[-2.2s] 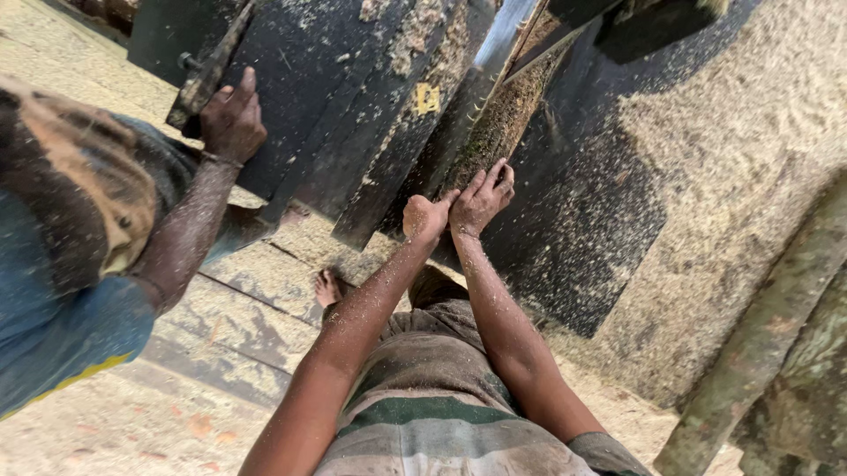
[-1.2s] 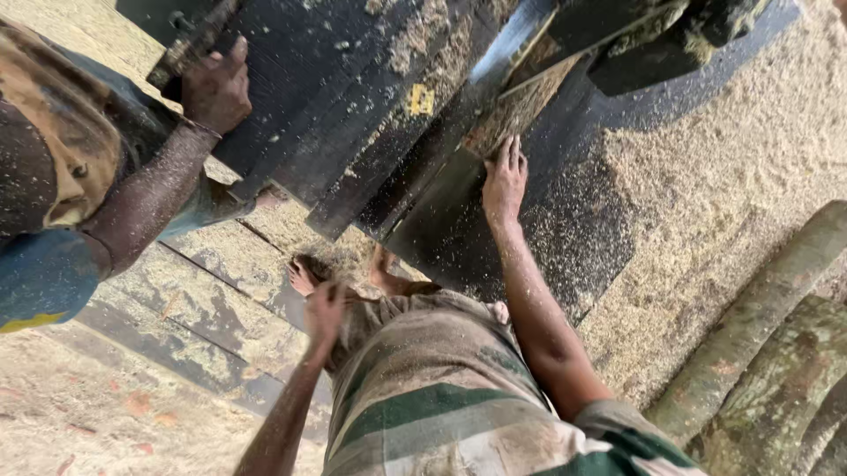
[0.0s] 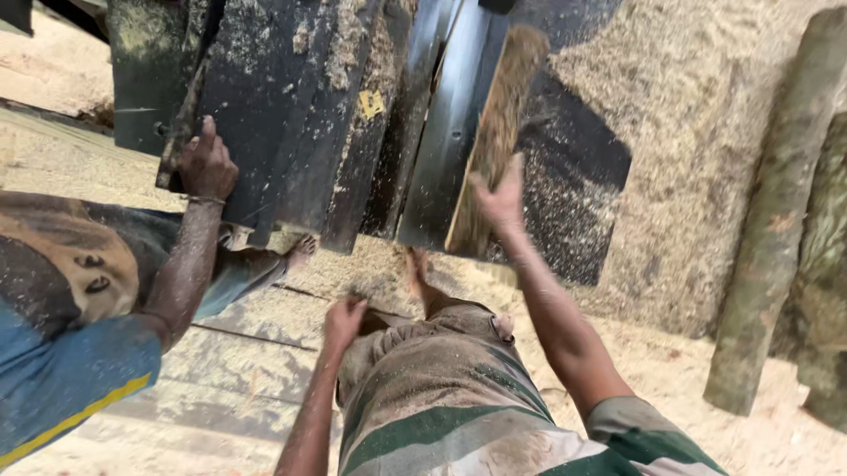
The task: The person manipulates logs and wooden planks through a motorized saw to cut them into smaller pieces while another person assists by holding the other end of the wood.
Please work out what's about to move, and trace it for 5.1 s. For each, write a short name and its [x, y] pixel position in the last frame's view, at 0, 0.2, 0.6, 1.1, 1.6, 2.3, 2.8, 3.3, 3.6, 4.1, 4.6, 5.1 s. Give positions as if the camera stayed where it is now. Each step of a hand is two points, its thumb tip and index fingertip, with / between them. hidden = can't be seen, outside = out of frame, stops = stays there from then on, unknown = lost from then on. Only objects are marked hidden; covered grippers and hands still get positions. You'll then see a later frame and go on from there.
short bark-covered wood slab: [498, 139] [462, 187] [392, 152] [401, 62] hidden hidden hidden hidden hidden hidden hidden hidden
long thin log: [778, 212] [778, 212] [778, 212] [778, 212] [778, 212] [778, 212] outside [706, 182] [735, 182] [687, 161] [636, 170] [616, 117]
left hand: [365, 300]/[360, 299] [392, 299]/[393, 303] [362, 264]/[373, 278] [378, 142]/[391, 158] [379, 202]/[365, 180] [325, 324]/[313, 324] [391, 282]/[377, 280] [546, 299]/[515, 303] [593, 300]/[549, 273] [565, 317]/[504, 271] [520, 287]/[503, 271] [537, 262]/[534, 254]
right hand: [473, 179]/[522, 161] [424, 219]/[476, 197] [370, 193]/[404, 165] [437, 172]/[452, 150] [453, 193]/[475, 158] [660, 361]/[619, 358] [655, 358]/[628, 335] [594, 327]/[581, 319] [585, 297]/[550, 290] [571, 292]/[558, 291] [546, 294]/[541, 287] [512, 236]/[519, 224]

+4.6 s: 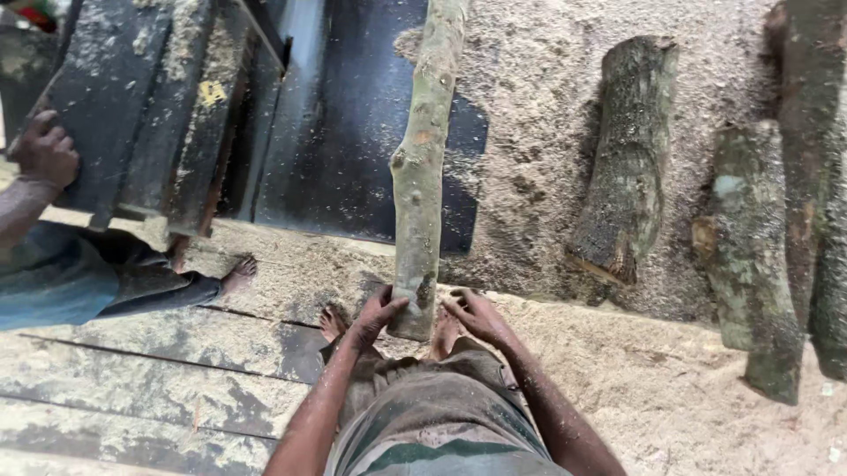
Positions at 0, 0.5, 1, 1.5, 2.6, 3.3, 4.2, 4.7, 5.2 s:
long thin log: [423, 152] [412, 99] [312, 180] [277, 227] [300, 213] [303, 117] [311, 13] outside outside
left hand: [410, 292]/[409, 279] [433, 266]/[441, 260] [325, 342]/[332, 322] [315, 434]/[322, 408] [347, 419]/[348, 387] [341, 310]/[344, 297] [377, 164]/[348, 156] [390, 65]/[362, 80] [340, 149]/[345, 156]
right hand: [448, 300]/[455, 295] [404, 241]/[425, 230] [309, 308]/[353, 288] [281, 402]/[328, 364] [308, 383]/[355, 341] [306, 269]/[354, 242] [327, 107]/[363, 95] [366, 24]/[387, 31] [436, 18]/outside

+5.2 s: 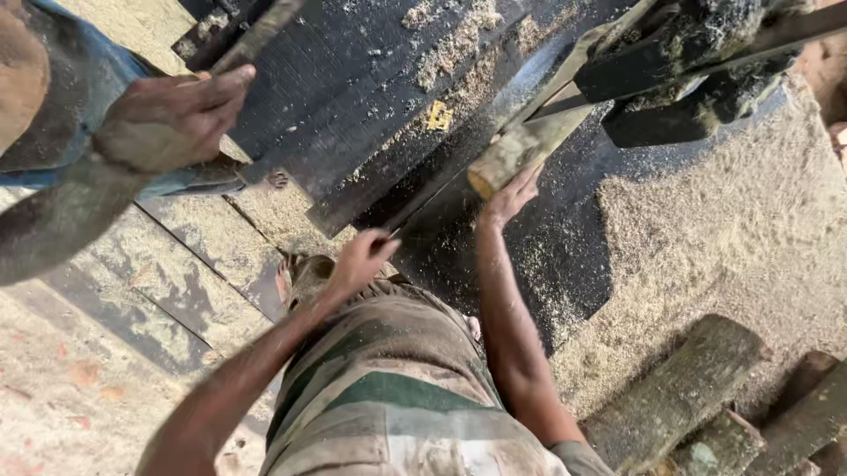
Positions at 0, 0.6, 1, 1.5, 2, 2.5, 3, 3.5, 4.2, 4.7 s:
long thin log: [543, 119] [531, 130] [523, 137] [514, 146] [360, 284] [240, 361] [281, 333] [334, 294] [436, 177] [457, 156]
left hand: [395, 243]/[390, 238] [346, 251]/[345, 245] [285, 276]/[285, 269] [248, 293]/[249, 281] [235, 408]/[245, 339] outside/[145, 435] [165, 462]/[180, 401] [236, 427]/[218, 361] [360, 298]/[343, 231] [440, 215]/[420, 151]
right hand: [549, 179]/[548, 147] [565, 122]/[575, 122] [525, 299]/[554, 323] [417, 324]/[434, 324] [262, 348]/[336, 339] [136, 445]/[221, 425] [183, 409]/[261, 395] [240, 361]/[311, 352] [376, 228]/[428, 236] [447, 207]/[460, 195]

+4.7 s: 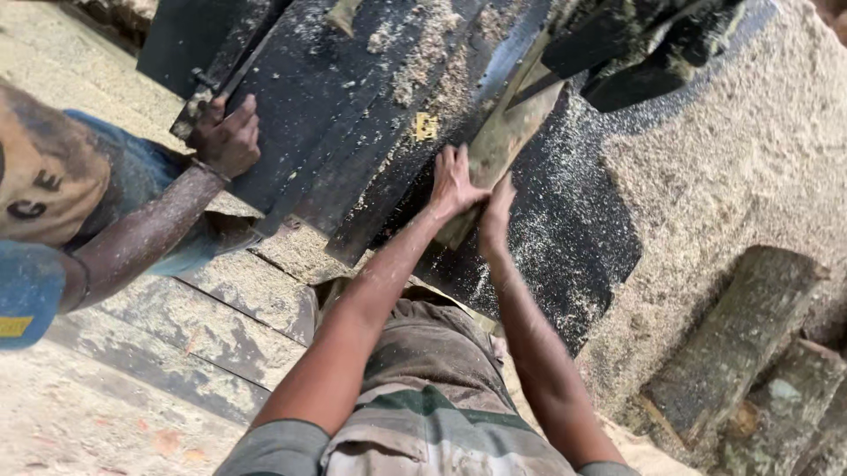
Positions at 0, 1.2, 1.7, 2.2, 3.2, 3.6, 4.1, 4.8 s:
long thin log: [503, 132] hidden [527, 206] [450, 248] [357, 303] [361, 295] [361, 280] [360, 282]
thin dark strip: hidden [464, 346] outside outside hidden hidden hidden hidden
left hand: [497, 195]/[464, 140] [319, 341]/[321, 346] [320, 364]/[305, 353] [339, 372]/[336, 338] outside/[259, 443] [251, 472]/[262, 430] [258, 449]/[263, 411] [253, 414]/[261, 388]
right hand: [506, 182]/[513, 171] [366, 289]/[382, 265] [455, 253]/[460, 237] [366, 327]/[432, 314] [281, 397]/[337, 372] [281, 394]/[346, 369] [283, 378]/[349, 354] [292, 345]/[354, 328]

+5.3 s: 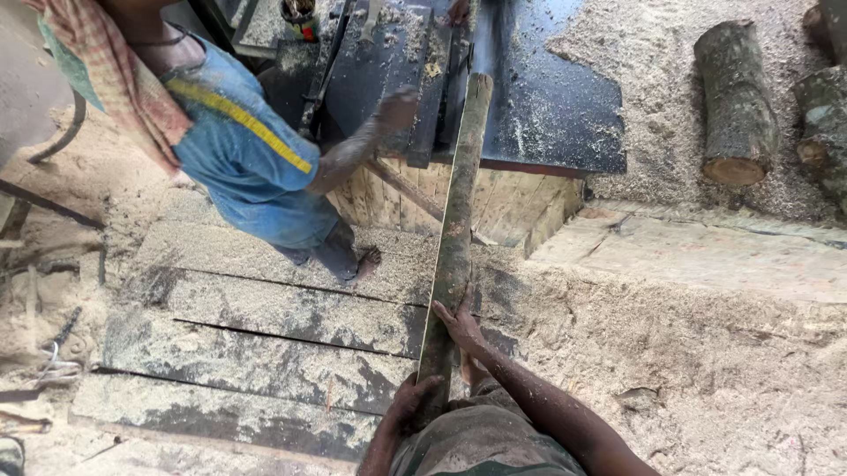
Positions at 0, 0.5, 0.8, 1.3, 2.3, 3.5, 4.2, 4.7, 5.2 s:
long thin log: [454, 238] [464, 236] [461, 237] [465, 227] [477, 153] [482, 66] [504, 77] [510, 59] [525, 31]
left hand: [440, 377]/[435, 374] [452, 380]/[443, 375] [452, 383]/[445, 378] [451, 374]/[443, 375] [491, 327]/[446, 299] [496, 182]/[461, 142] [472, 202]/[441, 174] [487, 157]/[457, 123] [503, 151]/[463, 124]
right hand: [437, 304]/[477, 283] [446, 304]/[485, 283] [444, 310]/[483, 289] [447, 303]/[483, 285] [460, 257]/[496, 235] [487, 148]/[494, 144] [605, 241]/[603, 242] [606, 214]/[602, 214] [649, 246]/[643, 246]

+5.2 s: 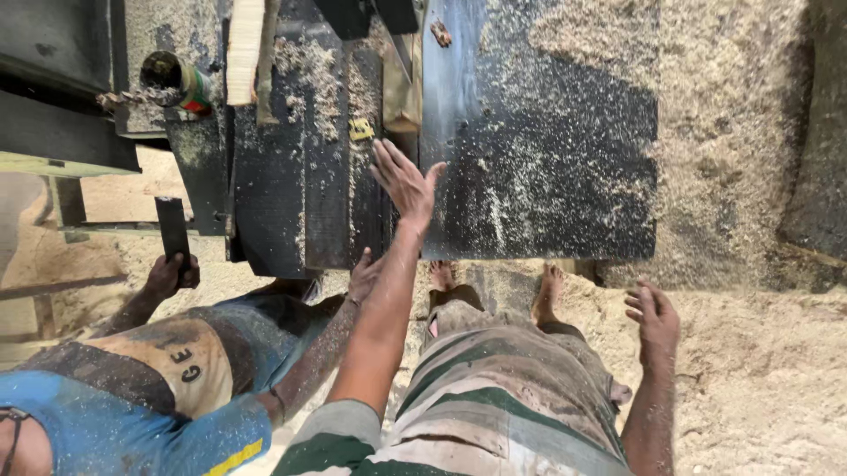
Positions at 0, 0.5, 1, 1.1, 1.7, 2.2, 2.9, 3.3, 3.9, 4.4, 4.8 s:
short thick log: [818, 132] [802, 163] [810, 176] [823, 181] [578, 124] [512, 120] [528, 255] [503, 249] [463, 255] [443, 216] [453, 178]
left hand: [448, 164]/[383, 140] [496, 316]/[477, 280] [421, 376]/[406, 375] [421, 382]/[407, 382] [473, 257]/[464, 247] [506, 239]/[449, 215] [502, 362]/[473, 326] [486, 322]/[482, 307] [468, 351]/[465, 332] [455, 314]/[457, 295] [465, 283]/[477, 276]
right hand: [645, 291]/[640, 282] [800, 233]/[810, 237] [786, 167]/[838, 170] [771, 165]/[828, 170] [582, 177]/[631, 162] [507, 221]/[505, 233] [573, 312]/[541, 319] [545, 315]/[536, 304] [481, 350]/[517, 310] [462, 306]/[501, 263] [474, 275]/[511, 233]

